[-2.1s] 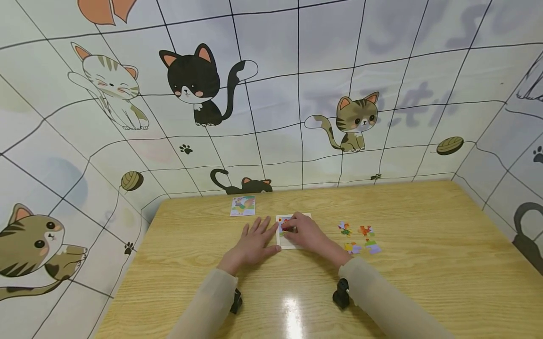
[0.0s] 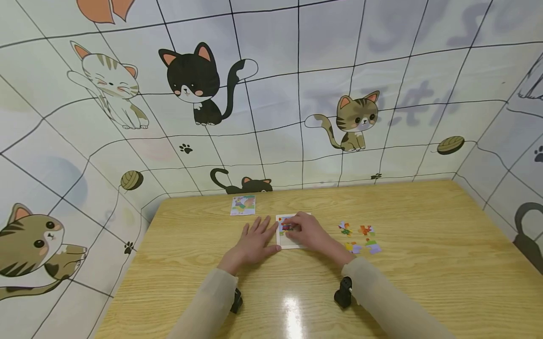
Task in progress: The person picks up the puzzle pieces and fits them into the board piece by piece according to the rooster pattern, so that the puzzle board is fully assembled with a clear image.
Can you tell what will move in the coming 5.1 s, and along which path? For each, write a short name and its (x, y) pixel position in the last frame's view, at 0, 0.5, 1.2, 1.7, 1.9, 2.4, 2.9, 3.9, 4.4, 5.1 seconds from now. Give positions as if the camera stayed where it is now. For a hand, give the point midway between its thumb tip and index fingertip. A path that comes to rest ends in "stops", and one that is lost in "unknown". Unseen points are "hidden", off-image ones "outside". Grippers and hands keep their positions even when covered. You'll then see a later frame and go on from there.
right hand: (288, 229) (289, 231) (289, 231) (290, 231) (290, 231) (288, 232) (287, 232) (287, 230) (322, 216) (349, 226)

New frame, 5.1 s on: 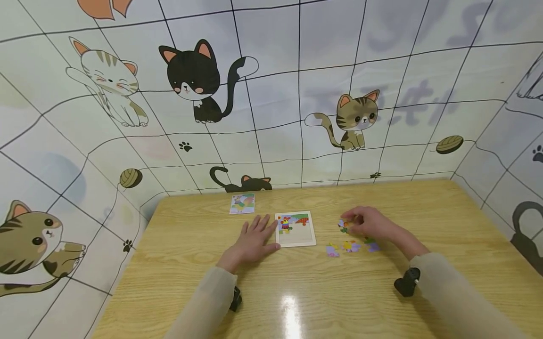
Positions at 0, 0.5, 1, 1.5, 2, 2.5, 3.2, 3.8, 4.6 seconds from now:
green and blue rooster body puzzle piece: (344, 226) (344, 227) (347, 227) (346, 228) (326, 220) (297, 225) (294, 226) stops
right hand: (349, 225) (348, 227) (349, 228) (349, 226) (329, 218) (303, 221) (298, 223) stops

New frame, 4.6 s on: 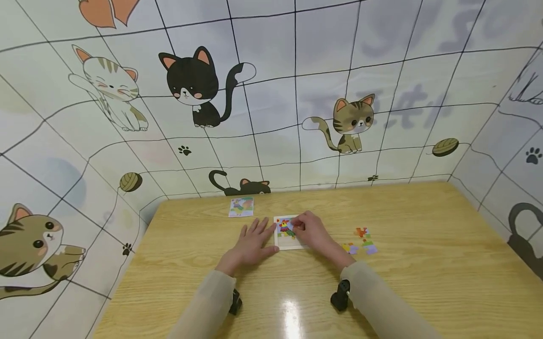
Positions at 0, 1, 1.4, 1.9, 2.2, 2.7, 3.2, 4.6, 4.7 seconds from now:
orange rooster tail puzzle piece: (362, 233) (362, 233) (362, 233) (362, 233) (362, 233) (363, 232) (363, 232) (316, 230) (312, 229)
right hand: (295, 227) (295, 233) (299, 230) (349, 219) (363, 223) (371, 229) (370, 231) (326, 229) (321, 229)

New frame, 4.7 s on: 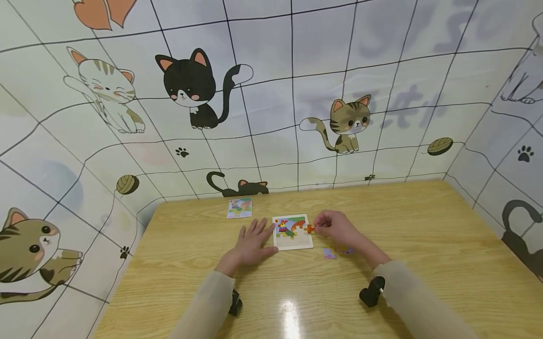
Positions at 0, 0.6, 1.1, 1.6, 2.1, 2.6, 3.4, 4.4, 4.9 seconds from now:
orange rooster tail puzzle piece: (311, 229) (300, 228) stops
right hand: (319, 228) (309, 228) (308, 228) (307, 229) (305, 229) (304, 229) (305, 230) (324, 229) (339, 243)

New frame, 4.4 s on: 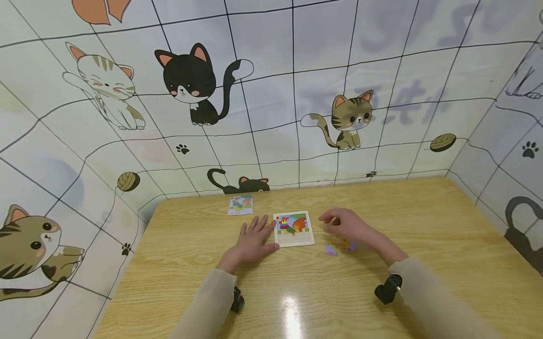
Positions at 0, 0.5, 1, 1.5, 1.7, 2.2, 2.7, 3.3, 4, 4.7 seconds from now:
lavender corner puzzle piece: (331, 250) (331, 250) (330, 249) (329, 249) (329, 249) (331, 250) (316, 251) (289, 233) (284, 236) (283, 237)
right hand: (325, 226) (340, 240) (334, 246) (334, 248) (333, 248) (335, 249) (321, 246) (295, 228) (289, 232) (286, 235)

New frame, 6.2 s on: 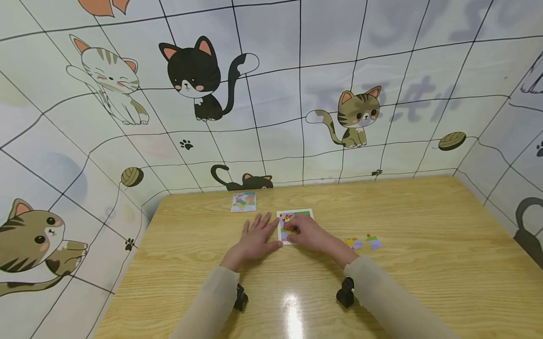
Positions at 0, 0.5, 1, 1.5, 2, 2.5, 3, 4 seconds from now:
yellow and lavender rooster feet puzzle piece: (353, 243) (353, 243) (353, 243) (353, 243) (353, 243) (353, 244) (352, 243) (342, 242)
right hand: (290, 235) (289, 234) (295, 232) (331, 231) (356, 239) (355, 242) (353, 243) (346, 243)

